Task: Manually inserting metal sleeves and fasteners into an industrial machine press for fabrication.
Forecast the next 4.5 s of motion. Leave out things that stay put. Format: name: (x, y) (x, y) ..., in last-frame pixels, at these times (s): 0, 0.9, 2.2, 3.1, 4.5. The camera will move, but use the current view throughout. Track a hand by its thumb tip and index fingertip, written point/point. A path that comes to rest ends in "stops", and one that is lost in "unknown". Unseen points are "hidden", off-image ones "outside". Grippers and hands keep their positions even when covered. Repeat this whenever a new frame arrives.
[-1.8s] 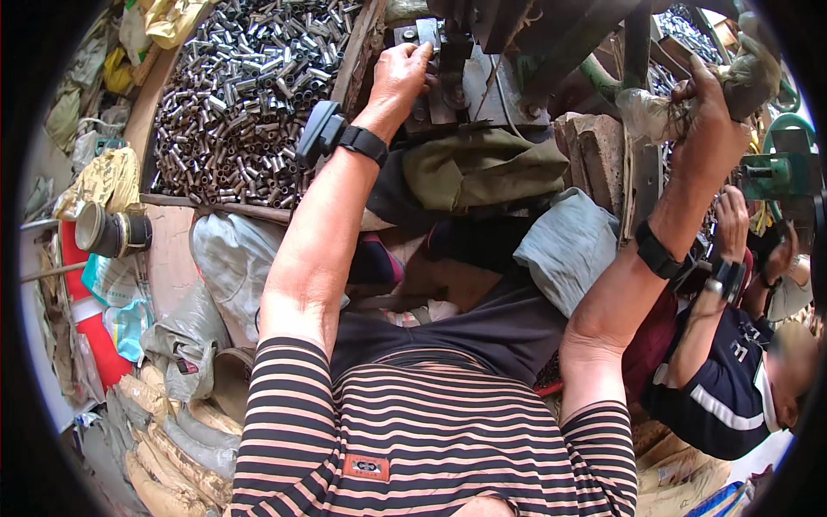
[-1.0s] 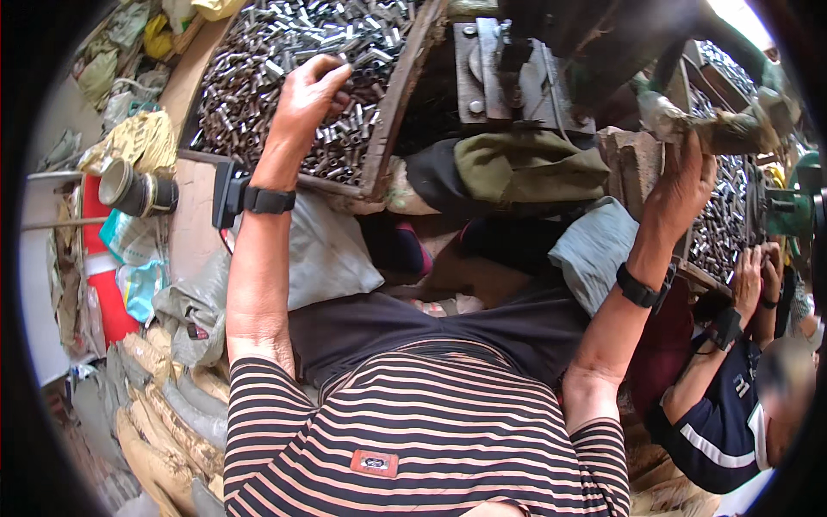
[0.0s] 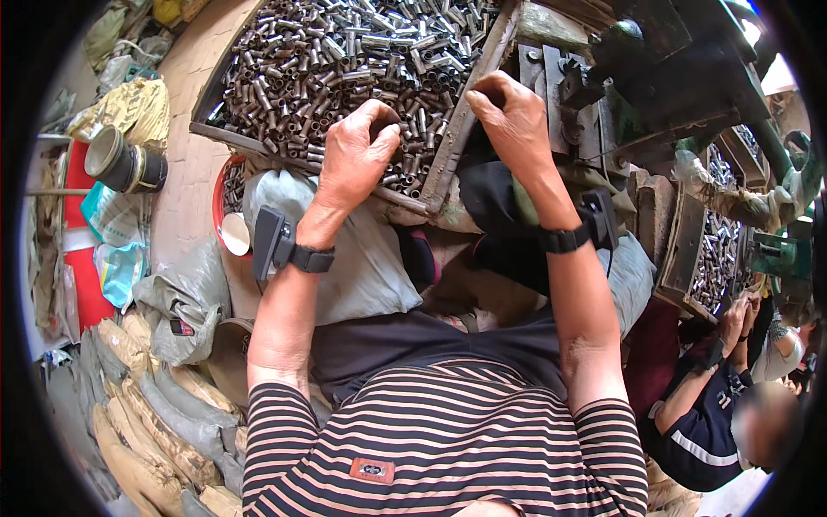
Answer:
metal sleeve with fastener: hidden (440, 119) (458, 147) (379, 127) hidden
metal sleeve with fastener: hidden hidden hidden (443, 119) (455, 146)
left hand: (394, 129)/(393, 124) (395, 126)/(396, 122) (429, 147)/(435, 140) (358, 107)/(383, 112) (430, 143)/(438, 133)
right hand: (471, 94)/(478, 91) (453, 105)/(461, 98) (489, 142)/(481, 152) (463, 123)/(470, 117) (473, 147)/(473, 143)

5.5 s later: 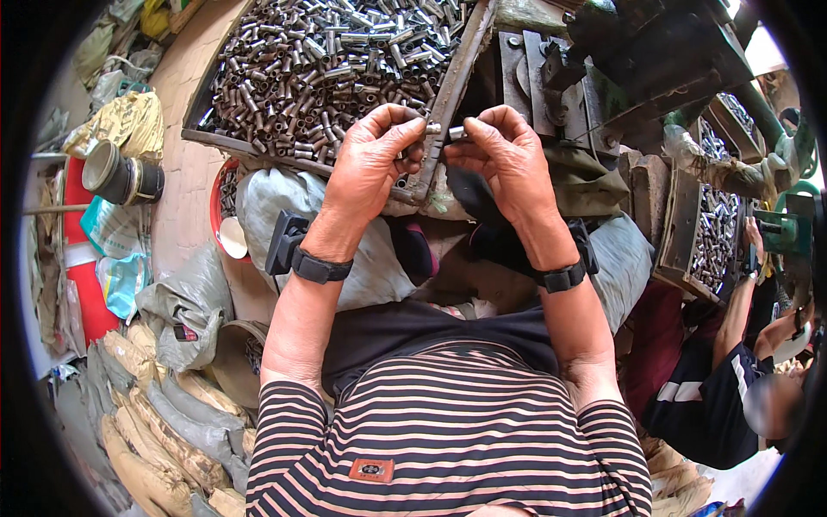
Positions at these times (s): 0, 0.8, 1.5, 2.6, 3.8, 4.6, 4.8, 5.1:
metal sleeve with fastener: (457, 133) (447, 138) (379, 114) hidden hidden hidden hidden hidden
metal sleeve with fastener: hidden hidden hidden (462, 117) (450, 149) (447, 145) (447, 146) (448, 154)
left hand: (415, 122)/(418, 120) (436, 146)/(431, 137) (355, 92)/(375, 94) (429, 115)/(420, 112) (417, 134)/(421, 134) (415, 139)/(420, 133) (420, 141)/(423, 135) (423, 150)/(423, 148)
right hand: (472, 122)/(473, 125) (471, 127)/(467, 133) (444, 74)/(451, 66) (475, 123)/(469, 118) (471, 146)/(464, 141) (477, 145)/(471, 139) (474, 147)/(470, 141) (472, 152)/(469, 148)

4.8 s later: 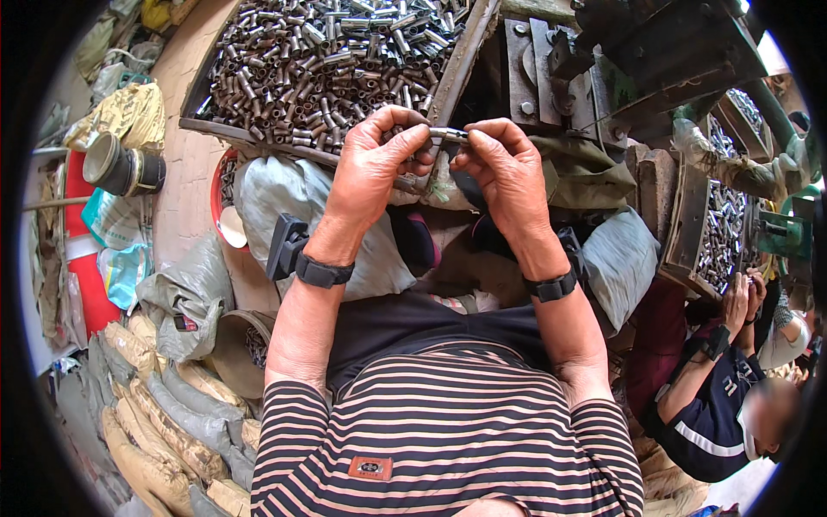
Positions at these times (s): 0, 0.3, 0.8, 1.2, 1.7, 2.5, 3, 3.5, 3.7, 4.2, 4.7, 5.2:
green press handwheel with cloth-wrapped rim: (739, 173) (739, 173) (739, 173) (739, 173) (739, 173) (739, 173) (739, 173) (739, 173) (739, 173) (739, 173) (739, 173) (770, 175)
metal sleeve with fastener: (448, 133) (450, 141) (436, 166) (352, 114) hidden hidden hidden hidden hidden hidden hidden hidden
metal sleeve with fastener: hidden hidden hidden hidden hidden (425, 83) (437, 116) (497, 134) (519, 143) (535, 180) (525, 110) (542, 58)
left hand: (420, 128)/(424, 122) (423, 137)/(424, 135) (420, 156)/(431, 146) (337, 89)/(357, 86) (383, 108)/(379, 99) (389, 97)/(386, 93) (414, 114)/(424, 102) (465, 122)/(471, 117) (491, 132)/(496, 127) (527, 180)/(531, 167) (520, 97)/(520, 97) (530, 49)/(528, 51)
right hand: (477, 134)/(472, 128) (475, 140)/(471, 135) (459, 158)/(453, 156) (443, 107)/(443, 103) (414, 95)/(413, 81) (424, 91)/(426, 76) (462, 114)/(458, 109) (523, 144)/(523, 140) (542, 151)/(541, 148) (555, 180)/(553, 178) (750, 202)/(754, 197) (783, 149)/(781, 146)

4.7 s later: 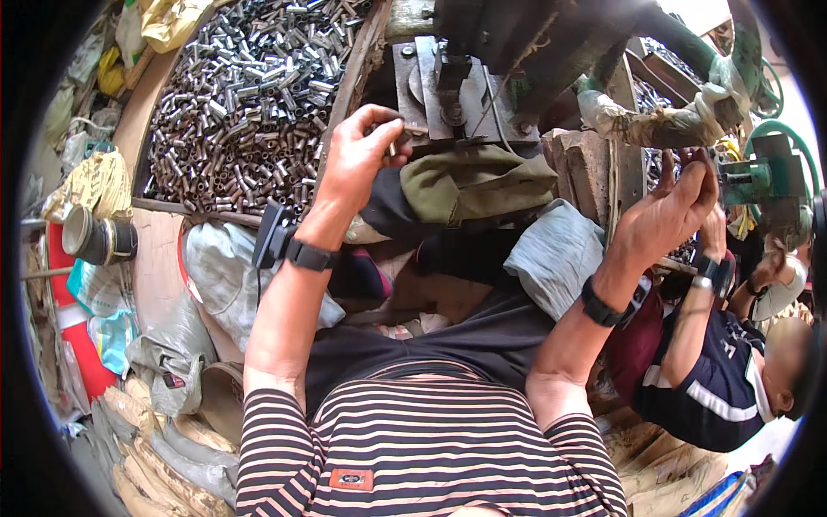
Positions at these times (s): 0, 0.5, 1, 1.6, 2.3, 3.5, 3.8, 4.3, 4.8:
green press handwheel with cloth-wrapped rim: (665, 125) (696, 116) (679, 116) (697, 118) (699, 118) (696, 113) (688, 122) (686, 121) (680, 133)
metal sleeve with fastener: (411, 132) (429, 74) hidden hidden hidden hidden hidden hidden hidden
left hand: (401, 121)/(405, 120) (414, 69)/(415, 71) (439, 63)/(439, 66) (421, 58)/(419, 59) (417, 56)/(411, 63) (416, 60)/(414, 63) (423, 58)/(421, 64) (439, 59)/(435, 71) (425, 93)/(418, 79)
right hand: (682, 155)/(689, 149) (708, 80)/(706, 79) (674, 95)/(677, 97) (696, 70)/(694, 69) (687, 82)/(685, 84) (689, 73)/(688, 75) (678, 88)/(684, 86) (681, 88)/(684, 90) (660, 107)/(661, 102)

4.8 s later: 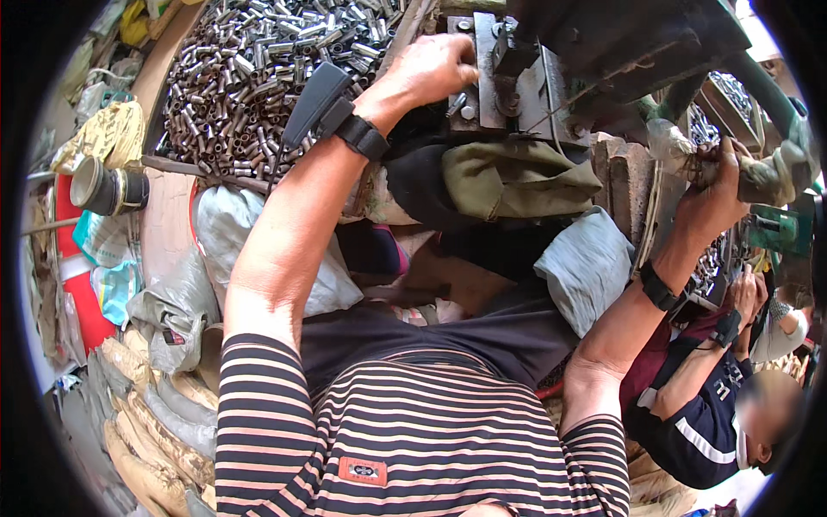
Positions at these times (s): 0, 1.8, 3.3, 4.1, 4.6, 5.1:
left hand: (475, 74)/(469, 58) (433, 251)/(425, 250) (388, 223)/(381, 220) (390, 227)/(381, 219) (392, 227)/(382, 217) (398, 218)/(388, 203)
right hand: (718, 145)/(720, 140) (456, 231)/(464, 217) (478, 203)/(480, 204) (487, 215)/(487, 214) (490, 218)/(490, 217) (489, 207)/(488, 206)

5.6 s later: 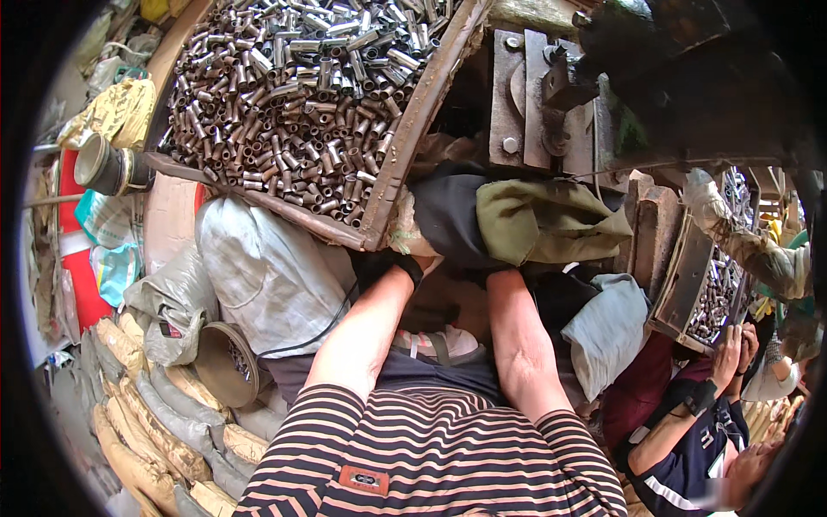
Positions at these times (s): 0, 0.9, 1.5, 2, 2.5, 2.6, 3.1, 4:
left hand: (451, 233)/(448, 206) (455, 246)/(454, 228) (460, 273)/(461, 267) (369, 210)/(363, 194) (254, 53)/(235, 35) (278, 43)/(257, 22) (311, 86)/(308, 47) (325, 37)/(317, 20)
right hand: (536, 201)/(535, 197) (523, 202)/(528, 199) (466, 243)/(465, 237) (438, 303)/(443, 293) (339, 56)/(355, 23) (331, 43)/(351, 10) (326, 81)/(331, 47) (370, 21)/(399, 0)

